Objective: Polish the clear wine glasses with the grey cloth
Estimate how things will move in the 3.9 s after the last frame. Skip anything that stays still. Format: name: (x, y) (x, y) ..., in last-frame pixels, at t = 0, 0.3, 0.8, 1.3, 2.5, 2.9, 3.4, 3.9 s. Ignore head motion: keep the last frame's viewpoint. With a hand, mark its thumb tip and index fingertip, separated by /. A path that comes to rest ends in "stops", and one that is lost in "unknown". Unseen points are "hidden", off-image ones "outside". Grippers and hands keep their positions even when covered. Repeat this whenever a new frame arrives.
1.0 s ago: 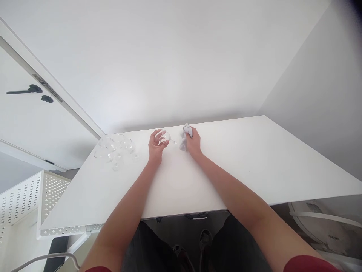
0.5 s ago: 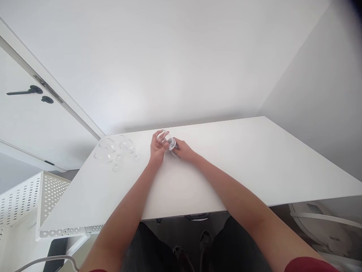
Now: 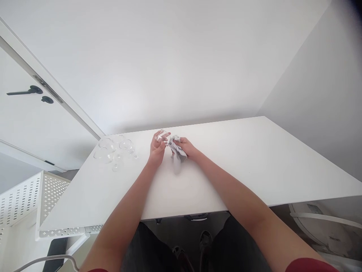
grey cloth: (177, 150) (178, 140) (181, 143) (179, 143) (173, 158) (194, 153) (224, 144) (222, 145)
clear wine glass: (163, 139) (161, 138) (170, 142) (167, 140) (166, 140) (192, 134) (233, 126) (228, 126)
left hand: (165, 142)/(163, 132) (170, 144)/(160, 133) (178, 149)/(170, 135) (172, 144)/(165, 132) (172, 142)/(164, 131) (168, 141)/(166, 139) (167, 139)/(165, 151) (169, 141)/(165, 151)
right hand: (173, 139)/(173, 145) (182, 131)/(181, 133) (179, 140)/(179, 138) (181, 140)/(181, 139) (175, 155)/(168, 153) (198, 152)/(191, 147) (228, 144)/(224, 139) (228, 144)/(223, 138)

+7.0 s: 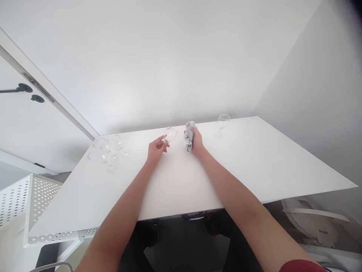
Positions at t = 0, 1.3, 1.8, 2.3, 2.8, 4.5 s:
grey cloth: (189, 134) (181, 149) stops
left hand: (169, 142)/(167, 136) (166, 141)/(159, 140) (163, 140)/(156, 143) (157, 139)/(155, 145) unknown
right hand: (190, 127)/(187, 129) (177, 141)/(173, 139) (175, 144)/(171, 141) (174, 144)/(171, 142) (175, 142)/(170, 138) (175, 138)/(173, 140)

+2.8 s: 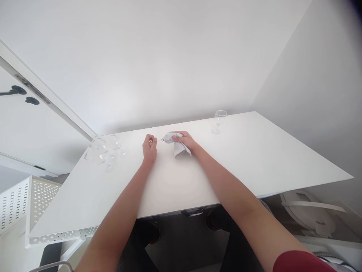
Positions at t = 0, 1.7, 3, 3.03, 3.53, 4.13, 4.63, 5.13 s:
grey cloth: (179, 145) (177, 146) (177, 144) (177, 144) (182, 130) (175, 135) (177, 141) (172, 137)
right hand: (172, 140)/(167, 136) (171, 136)/(169, 138) (173, 137)/(172, 135) (173, 137)/(172, 134) (186, 127)/(184, 120) (181, 125)/(170, 130) (178, 128)/(170, 131) (174, 129)/(171, 123)

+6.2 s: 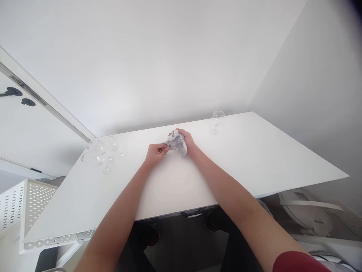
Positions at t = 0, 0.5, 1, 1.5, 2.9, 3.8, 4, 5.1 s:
grey cloth: (177, 143) (170, 139) (169, 132) (172, 138) (159, 143) (158, 149) (161, 153) (163, 150)
clear wine glass: (173, 144) (163, 133) (161, 138) (170, 141) (158, 132) (153, 140) stops
left hand: (169, 148)/(169, 151) (164, 141)/(164, 146) (165, 146)/(161, 151) (168, 148)/(165, 153) (163, 140)/(163, 135) (156, 138)/(156, 134) (151, 137)/(156, 134) (152, 136)/(156, 135)
right hand: (177, 131)/(175, 134) (172, 131)/(170, 133) (161, 141)/(157, 142) (176, 131)/(176, 135) (160, 139)/(159, 143) (156, 148)/(159, 149) (155, 146)/(157, 152) (157, 143)/(158, 150)

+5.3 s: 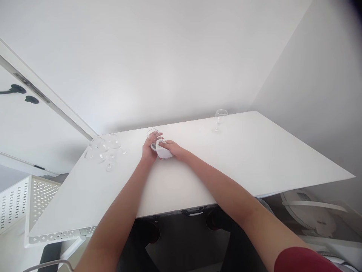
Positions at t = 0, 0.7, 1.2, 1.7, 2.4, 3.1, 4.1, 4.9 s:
grey cloth: (162, 150) (161, 151) (165, 150) (161, 151) (166, 142) (166, 141) hidden (159, 151)
clear wine glass: (154, 138) (154, 138) (154, 137) (156, 137) (163, 139) (163, 140) (164, 141) (155, 136)
left hand: (153, 134)/(157, 134) (154, 135)/(157, 133) (153, 135)/(158, 132) (154, 134)/(160, 132) (161, 138)/(161, 128) (160, 136)/(165, 133) (161, 136)/(167, 138) (150, 135)/(159, 132)
right hand: (158, 141)/(159, 149) (156, 145)/(158, 150) (158, 144)/(159, 148) (158, 143)/(159, 147) (162, 135)/(162, 135) (168, 130)/(163, 137) unknown

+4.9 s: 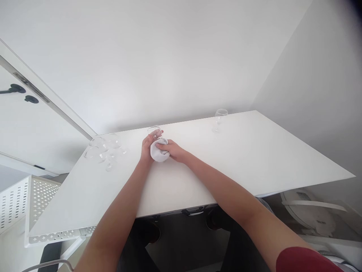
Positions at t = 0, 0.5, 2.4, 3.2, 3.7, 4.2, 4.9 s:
grey cloth: (159, 150) (163, 147) hidden (168, 139) (171, 146) (169, 149) (167, 153)
left hand: (150, 134)/(159, 131) (151, 134)/(159, 132) (165, 142)/(155, 130) (162, 140)/(153, 130) (164, 141)/(157, 131) (160, 140)/(155, 129) (156, 141)/(154, 128)
right hand: (156, 144)/(158, 148) (160, 138)/(159, 147) unknown

